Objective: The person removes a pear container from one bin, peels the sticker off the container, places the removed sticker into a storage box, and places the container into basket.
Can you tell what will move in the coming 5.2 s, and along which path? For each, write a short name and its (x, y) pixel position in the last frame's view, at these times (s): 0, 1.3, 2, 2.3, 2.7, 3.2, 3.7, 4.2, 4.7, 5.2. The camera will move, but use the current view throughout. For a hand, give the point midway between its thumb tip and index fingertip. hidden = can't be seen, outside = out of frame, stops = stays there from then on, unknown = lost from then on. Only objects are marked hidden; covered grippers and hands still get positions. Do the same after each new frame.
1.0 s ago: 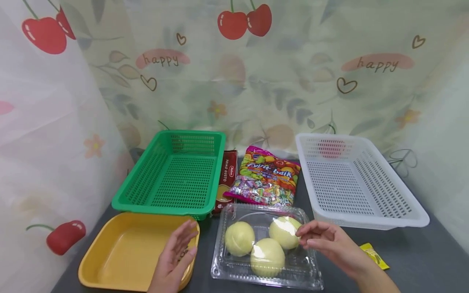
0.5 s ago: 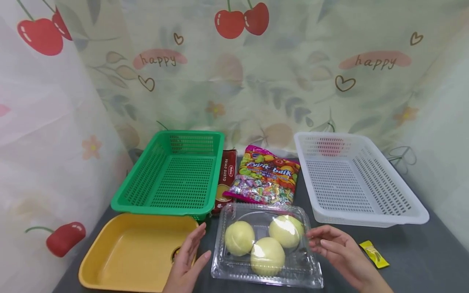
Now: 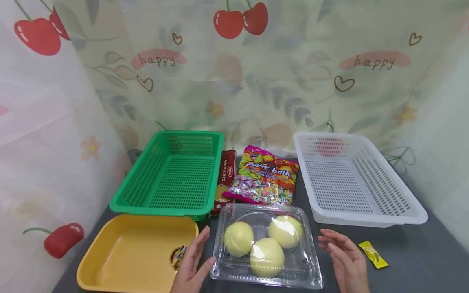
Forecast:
clear plastic container of pears: (265, 243) (264, 243) (264, 244) (264, 243) (264, 244) (264, 244) (263, 246) (263, 246) (264, 239) (261, 226)
left hand: (215, 236) (227, 241) (227, 242) (227, 243) (227, 244) (227, 243) (227, 246) (227, 246) (226, 240) (220, 233)
right hand: (323, 232) (300, 242) (297, 244) (297, 244) (297, 244) (296, 244) (297, 249) (297, 246) (301, 238) (300, 224)

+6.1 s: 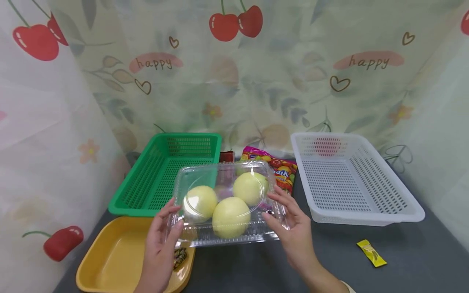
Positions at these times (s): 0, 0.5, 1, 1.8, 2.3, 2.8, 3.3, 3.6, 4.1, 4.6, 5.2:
clear plastic container of pears: (227, 203) (198, 186) (182, 176) (169, 172) (169, 172) (169, 175) (170, 176) stops
left hand: (184, 211) (157, 187) (146, 172) (136, 163) (138, 160) (141, 162) (143, 163) (144, 163) (152, 167) stops
right hand: (265, 202) (233, 184) (211, 173) (194, 166) (192, 166) (193, 168) (194, 168) (196, 167) stops

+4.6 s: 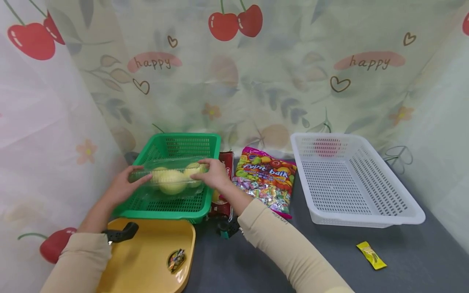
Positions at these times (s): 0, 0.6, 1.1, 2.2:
left hand: (151, 170) (151, 171) (153, 175) (155, 184)
right hand: (196, 167) (198, 167) (198, 172) (195, 185)

